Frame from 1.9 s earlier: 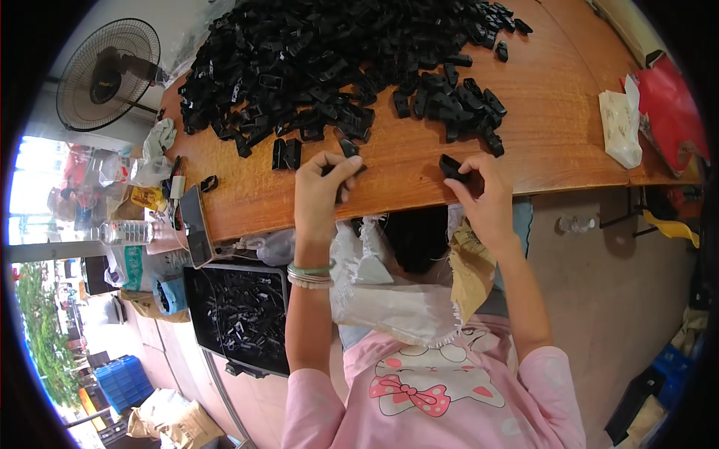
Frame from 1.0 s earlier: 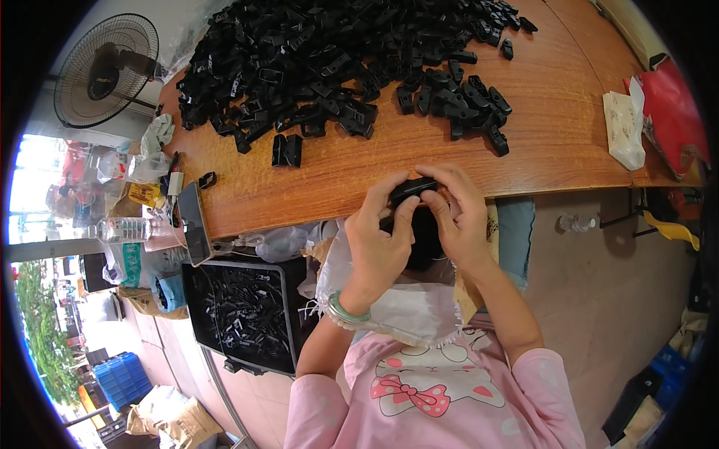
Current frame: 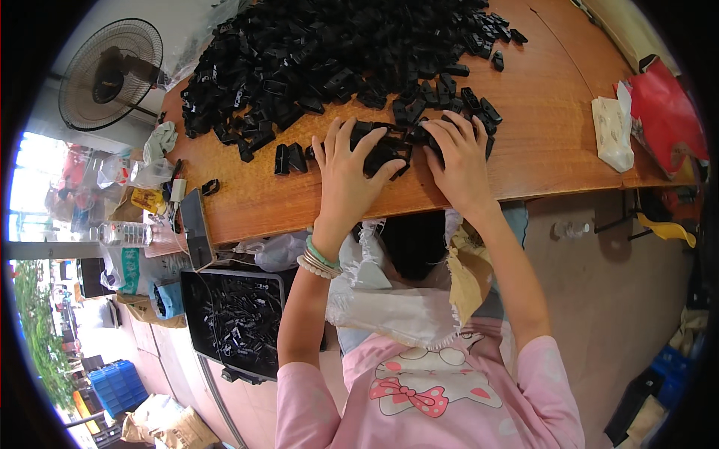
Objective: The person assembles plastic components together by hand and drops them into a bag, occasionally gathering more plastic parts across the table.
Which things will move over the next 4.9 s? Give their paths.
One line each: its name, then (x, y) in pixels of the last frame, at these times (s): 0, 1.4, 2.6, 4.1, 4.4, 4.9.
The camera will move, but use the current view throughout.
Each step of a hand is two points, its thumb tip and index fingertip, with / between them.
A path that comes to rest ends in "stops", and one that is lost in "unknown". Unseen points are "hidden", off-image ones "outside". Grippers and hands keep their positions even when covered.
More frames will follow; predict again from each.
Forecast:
black plastic insert piece: hidden (446, 156) (444, 153) (407, 194) hidden hidden
left hand: (398, 163)/(381, 136) (414, 213)/(411, 195) (358, 155)/(352, 138) (409, 209)/(402, 186) (386, 189)/(373, 186) (381, 181)/(373, 185)
right hand: (429, 149)/(428, 126) (427, 212)/(422, 192) (438, 161)/(438, 145) (421, 202)/(417, 178) (444, 180)/(445, 169) (438, 172)/(438, 155)

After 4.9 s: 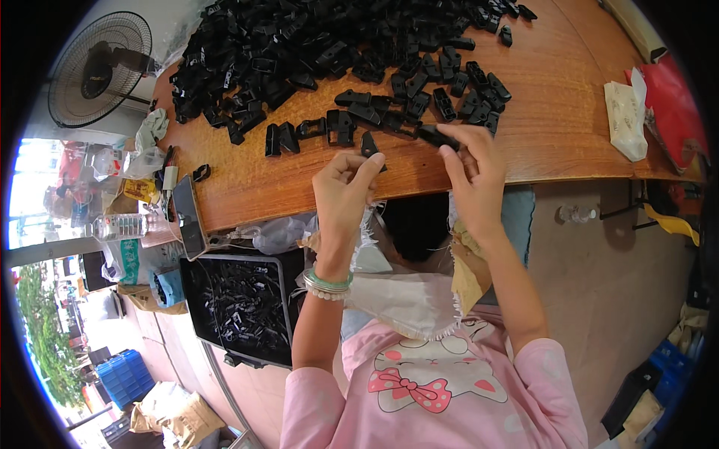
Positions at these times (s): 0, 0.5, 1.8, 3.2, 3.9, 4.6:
black plastic frame piece: (371, 147) (401, 176) hidden hidden hidden hidden
black plastic insert piece: (436, 137) (412, 172) hidden hidden hidden hidden
black plastic frame piece: (399, 125) (399, 125) (392, 156) hidden hidden hidden
black plastic insert piece: (444, 106) (444, 106) (409, 139) hidden hidden hidden
black plastic frame piece: (345, 128) (345, 128) (345, 128) (346, 128) (373, 166) (382, 175)
black plastic insert piece: hidden hidden hidden (410, 118) (389, 162) (391, 170)
left hand: (378, 161)/(371, 165) (405, 191)/(395, 162) (403, 164)/(392, 142) (352, 141)/(337, 132) (377, 173)/(386, 164) (393, 189)/(390, 162)
right hand: (440, 151)/(441, 133) (421, 175)/(419, 164) (423, 152)/(421, 133) (419, 131)/(410, 117) (402, 174)/(405, 161) (410, 184)/(405, 164)

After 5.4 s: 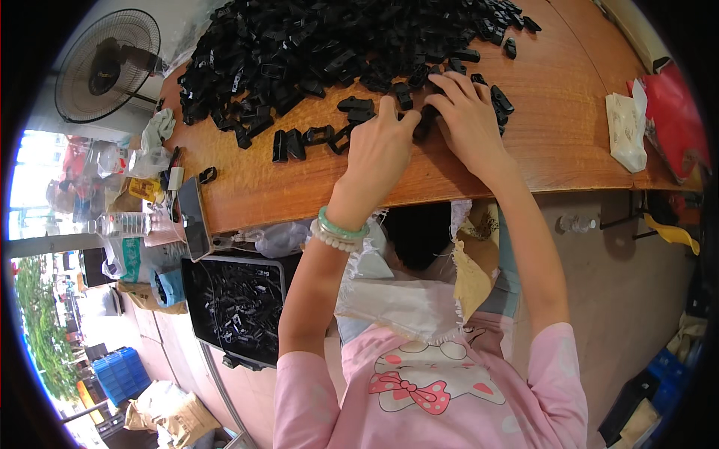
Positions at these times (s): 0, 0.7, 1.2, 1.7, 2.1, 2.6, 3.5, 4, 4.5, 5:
black plastic frame piece: (404, 119) (408, 158) hidden hidden hidden hidden hidden hidden hidden hidden
black plastic insert piece: (427, 118) (423, 155) hidden hidden hidden hidden hidden hidden hidden hidden
black plastic frame piece: (340, 139) (340, 139) (340, 139) (355, 141) (395, 156) (399, 162) hidden hidden hidden hidden
black plastic insert piece: (402, 95) (402, 95) (402, 95) (403, 96) (402, 136) (409, 156) hidden hidden hidden hidden
black plastic frame piece: (361, 117) (361, 117) (361, 117) (361, 117) (361, 117) (361, 117) (392, 138) (407, 156) (403, 161) hidden
black plastic insert piece: hidden hidden hidden hidden hidden hidden (432, 134) (418, 142) (413, 155) hidden
left hand: (405, 139)/(414, 114) (421, 174)/(413, 149) (394, 195)/(390, 186) (363, 149)/(351, 148) (402, 161)/(397, 148) (406, 164)/(404, 148) (387, 139)/(383, 112) (411, 168)/(407, 144) (409, 170)/(407, 146) (372, 142)/(366, 129)
right hand: (446, 114)/(432, 99) (431, 166)/(426, 146) (434, 168)/(425, 164) (406, 109)/(417, 100) (420, 147)/(413, 131) (412, 163)/(406, 136) (449, 142)/(450, 121) (427, 159)/(428, 138) (424, 168)/(418, 145) (464, 181)/(457, 180)

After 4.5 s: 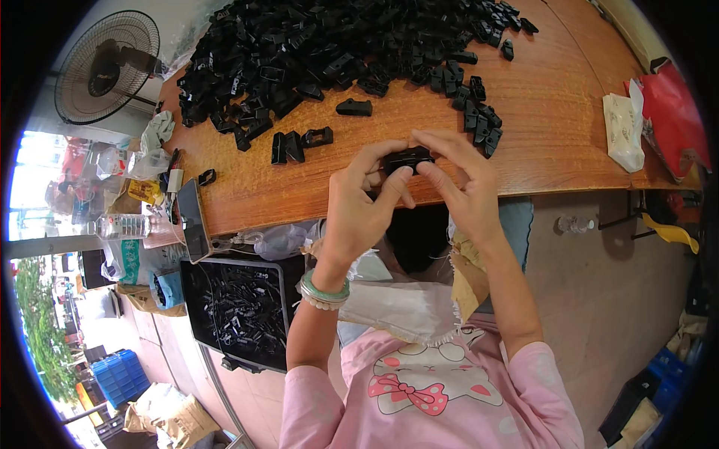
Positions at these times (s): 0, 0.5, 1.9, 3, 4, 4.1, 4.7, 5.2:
black plastic frame piece: (354, 108) (354, 108) (401, 160) hidden hidden hidden hidden hidden
black plastic frame piece: (317, 137) (317, 137) (317, 137) (317, 137) (406, 168) (405, 168) (401, 172) hidden
left hand: (407, 172)/(405, 148) (370, 144)/(364, 131) (403, 164)/(402, 147) (345, 156)/(347, 155) (402, 181)/(394, 157) (401, 180)/(394, 156) (402, 186)/(400, 158) (396, 209)/(392, 190)
right hand: (422, 170)/(416, 147) (461, 183)/(455, 181) (430, 163)/(427, 149) (443, 164)/(439, 151) (431, 167)/(422, 155) (430, 167)/(421, 155) (420, 182)/(415, 155) (432, 226)/(426, 211)

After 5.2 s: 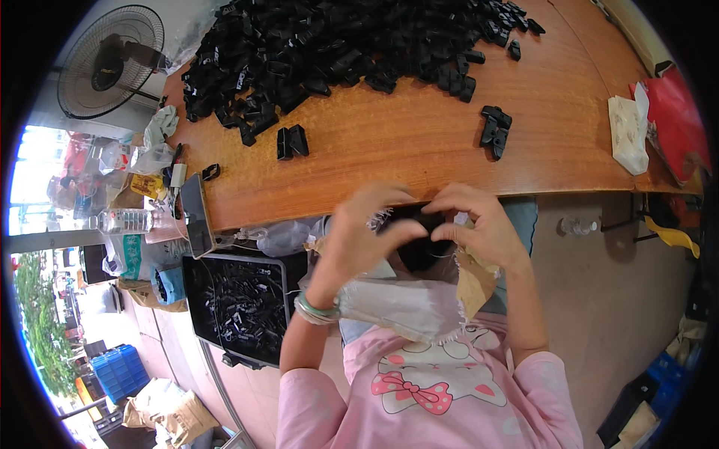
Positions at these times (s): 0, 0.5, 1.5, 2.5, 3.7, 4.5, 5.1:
black plastic frame piece: (299, 140) (317, 129) (415, 178) hidden hidden hidden hidden
black plastic insert piece: (499, 145) (495, 144) (427, 175) hidden hidden hidden hidden
black plastic frame piece: (284, 144) (284, 144) (284, 144) (333, 130) (388, 167) hidden hidden
black plastic insert piece: (488, 134) (488, 134) (488, 134) (477, 122) (416, 149) hidden hidden
black plastic frame piece: (210, 172) (210, 172) (210, 172) (210, 172) (210, 172) (210, 172) (230, 162)
left hand: (401, 207)/(397, 188) (313, 139)/(314, 130) (419, 187)/(420, 163) (339, 143)/(328, 150) (395, 179)/(387, 161) (391, 204)/(390, 188) (242, 157)/(234, 158)
right hand: (436, 224)/(431, 210) (508, 153)/(502, 136) (427, 186)/(426, 163) (483, 136)/(478, 118) (431, 160)/(421, 138) (442, 207)/(431, 187) (498, 126)/(503, 112)

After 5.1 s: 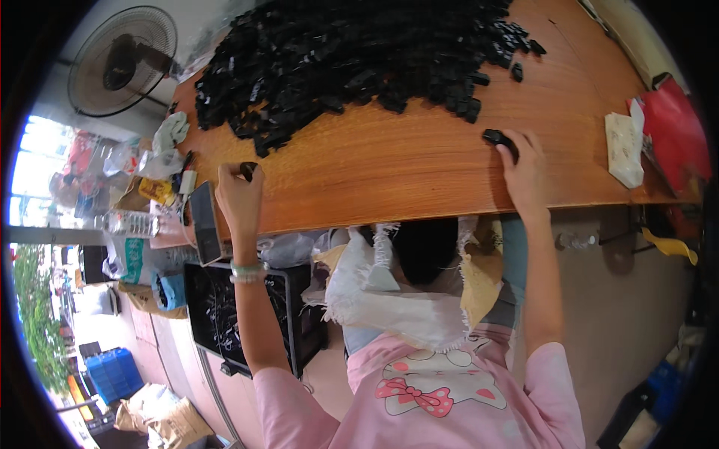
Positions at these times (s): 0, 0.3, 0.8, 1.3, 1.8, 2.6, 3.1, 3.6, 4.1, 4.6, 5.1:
black plastic frame piece: (247, 171) (387, 179) (426, 181) (421, 182) hidden hidden hidden hidden hidden hidden hidden
black plastic insert piece: (499, 140) (473, 146) (438, 177) (431, 181) hidden hidden hidden hidden hidden hidden hidden
heap of black plastic parts: (354, 62) (354, 62) (354, 62) (354, 62) (354, 62) (354, 62) (354, 62) (329, 51) (331, 73) (360, 91) (362, 78)
left hand: (257, 167)/(248, 167) (392, 188)/(383, 166) (432, 191)/(422, 175) (424, 193)/(417, 173) (346, 168)/(336, 160) (285, 277)/(286, 282) (223, 252)/(221, 250) (186, 86)/(186, 84) (207, 72)/(211, 84) (250, 62)/(251, 71) (347, 157)/(355, 123)
right hand: (503, 145)/(508, 132) (480, 158)/(480, 143) (449, 167)/(441, 170) (436, 192)/(432, 170) (443, 222)/(433, 212) (452, 210)/(441, 209) (449, 199)/(442, 199) (411, 67)/(405, 56) (329, 50)/(324, 45) (357, 68)/(349, 62) (364, 77)/(356, 68)

